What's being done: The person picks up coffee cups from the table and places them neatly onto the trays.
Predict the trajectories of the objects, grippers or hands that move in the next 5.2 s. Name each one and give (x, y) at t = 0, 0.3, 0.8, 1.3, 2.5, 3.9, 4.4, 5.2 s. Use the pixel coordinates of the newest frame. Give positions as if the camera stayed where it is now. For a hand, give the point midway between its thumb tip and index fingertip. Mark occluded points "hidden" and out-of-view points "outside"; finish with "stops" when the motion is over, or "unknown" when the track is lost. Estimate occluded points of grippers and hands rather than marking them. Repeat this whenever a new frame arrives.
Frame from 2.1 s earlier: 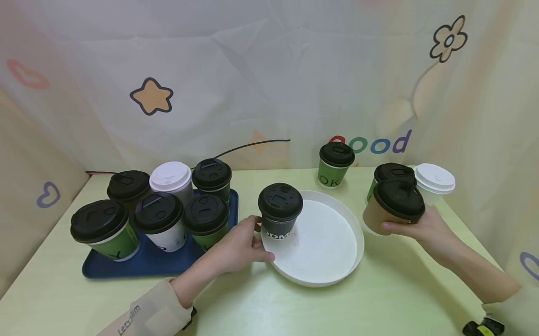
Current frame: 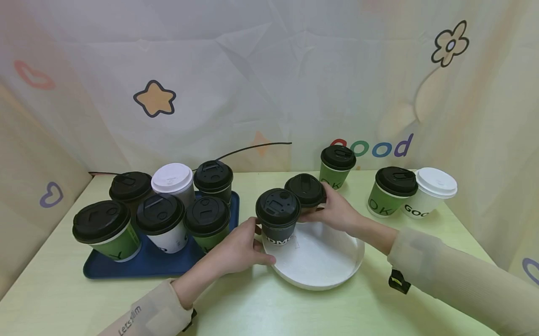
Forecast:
white paper cup with white lid: (430, 192) (430, 192) (430, 192) (430, 192) (430, 192) (439, 199) (442, 214) (375, 211)
right hand: (303, 200) (301, 199) (317, 201) (355, 206) (422, 203) (426, 195) (433, 213) (371, 210)

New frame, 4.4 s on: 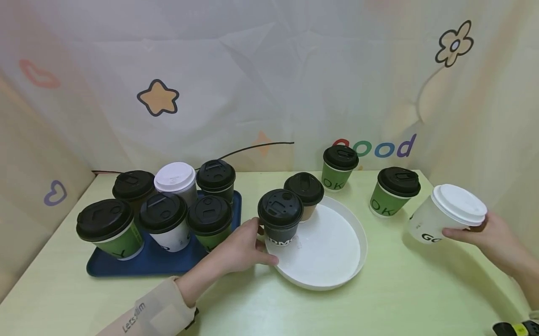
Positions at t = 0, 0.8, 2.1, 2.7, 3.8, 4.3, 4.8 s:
brown paper cup with black lid: (305, 194) (305, 194) (305, 194) (305, 194) (292, 195) (283, 204) (280, 219)
white paper cup with white lid: (446, 215) (377, 211) (342, 201) (342, 202) (330, 196) (317, 192) (306, 190)
dark gray paper cup with black lid: (280, 217) (280, 217) (280, 217) (280, 217) (283, 229) (292, 241) (306, 249)
left hand: (276, 239) (276, 238) (275, 240) (275, 239) (265, 238) (264, 228) (271, 232)
right hand: (435, 214) (373, 211) (340, 202) (354, 218) (351, 220) (344, 208) (335, 202)

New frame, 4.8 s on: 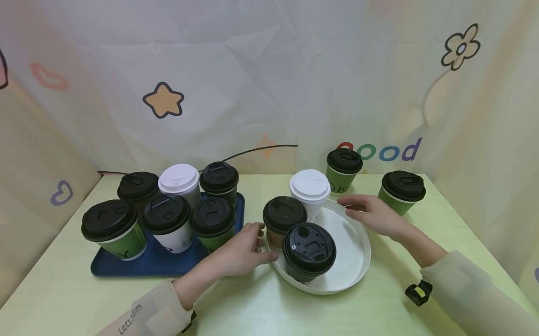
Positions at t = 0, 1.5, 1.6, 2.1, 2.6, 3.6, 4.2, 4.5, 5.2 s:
green paper cup with black lid: (399, 193) (399, 193) (399, 193) (396, 193) (395, 192) (383, 194) (357, 207) (352, 210) (345, 205)
right hand: (338, 205) (391, 224) (395, 219) (383, 194) (380, 192) (370, 197) (348, 207) (344, 210) (337, 205)

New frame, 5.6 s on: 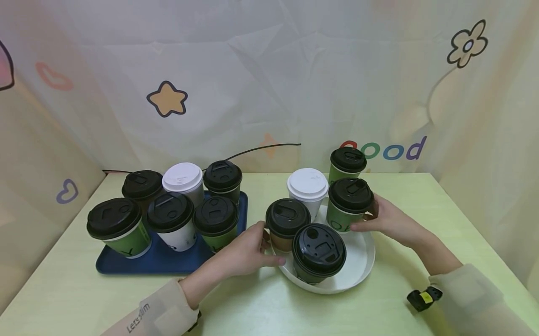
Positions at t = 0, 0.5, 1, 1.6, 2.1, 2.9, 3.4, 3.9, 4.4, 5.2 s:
green paper cup with black lid: (347, 164) (347, 164) (347, 164) (347, 165) (347, 166) (370, 171) (391, 190) (398, 208) (391, 229) (368, 240)
right hand: (345, 206) (360, 198) (356, 178) (344, 174) (344, 173) (363, 176) (382, 193) (395, 213) (389, 233) (366, 241)

